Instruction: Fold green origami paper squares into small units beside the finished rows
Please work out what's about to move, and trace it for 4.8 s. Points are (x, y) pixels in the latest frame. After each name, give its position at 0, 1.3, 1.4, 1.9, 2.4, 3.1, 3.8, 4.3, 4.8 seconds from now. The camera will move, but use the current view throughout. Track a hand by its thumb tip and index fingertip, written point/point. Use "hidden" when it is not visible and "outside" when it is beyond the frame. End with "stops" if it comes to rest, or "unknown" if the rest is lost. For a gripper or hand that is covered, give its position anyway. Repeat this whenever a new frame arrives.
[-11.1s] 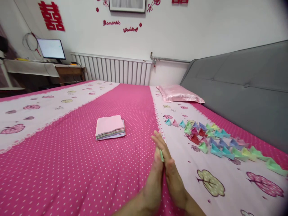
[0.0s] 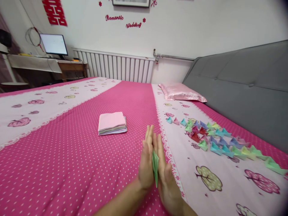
light green origami paper: (155, 166) (167, 145) (168, 144) (160, 140) (165, 142) (160, 143) (155, 144) (162, 144) (160, 140)
left hand: (144, 140)/(151, 127) (160, 136)/(167, 143) (170, 143)/(171, 145) (164, 141)/(165, 141) (164, 140)/(165, 140) (165, 144)/(164, 138) (155, 144)/(161, 138) (163, 145)/(164, 132) (160, 137)/(159, 128)

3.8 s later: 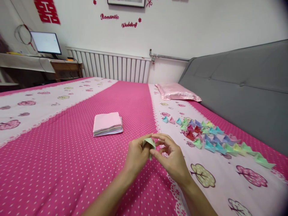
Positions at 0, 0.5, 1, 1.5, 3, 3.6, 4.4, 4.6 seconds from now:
light green origami paper: (150, 144) (157, 144) (155, 140) (156, 141) (162, 146) (159, 151) (158, 148) (156, 145)
left hand: (150, 144)/(156, 138) (157, 145)/(159, 132) (154, 137)/(154, 128) (152, 142)/(158, 133) (165, 151)/(163, 154) (164, 150)/(160, 157) (161, 150)/(160, 157) (161, 146)/(159, 152)
right hand: (154, 149)/(153, 136) (163, 144)/(158, 137) (164, 141)/(158, 135) (161, 142)/(159, 137) (167, 138)/(166, 141) (162, 141)/(161, 145) (157, 146)/(157, 144) (161, 143)/(159, 142)

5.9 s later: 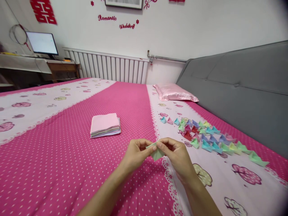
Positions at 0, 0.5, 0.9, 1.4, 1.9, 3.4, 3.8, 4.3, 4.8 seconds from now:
light green origami paper: (156, 151) (153, 145) (151, 150) (149, 151) (150, 153) (153, 150) (154, 152) (159, 147) (159, 149)
left hand: (159, 146)/(157, 150) (153, 140)/(154, 139) (151, 140)/(151, 142) (149, 140)/(149, 145) (150, 141)/(150, 147) (154, 140)/(153, 144) (156, 144)/(156, 148) (158, 147)/(158, 152) (158, 148)/(159, 154)
right hand: (158, 143)/(156, 144) (156, 145)/(158, 141) (156, 152)/(154, 139) (156, 161)/(148, 148) (157, 157)/(149, 151) (158, 144)/(157, 146) (155, 149)/(156, 149) (161, 141)/(161, 142) (160, 142)/(159, 146)

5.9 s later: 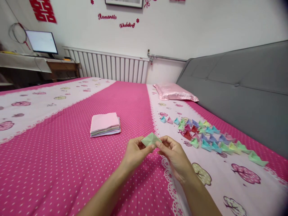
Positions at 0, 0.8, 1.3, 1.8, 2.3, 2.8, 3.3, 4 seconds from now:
left hand: (159, 146)/(155, 147) (154, 142)/(152, 144) (156, 141)/(153, 141) (156, 143)/(152, 143) (156, 143)/(154, 133) (156, 143)/(157, 145) (151, 139)/(151, 140) (151, 138)/(151, 140)
right hand: (158, 141)/(158, 143) (160, 140)/(159, 141) (160, 139)/(157, 141) (158, 143)/(160, 145) (158, 143)/(160, 137) (158, 143)/(156, 145) (157, 143)/(157, 138) (154, 144)/(154, 139)

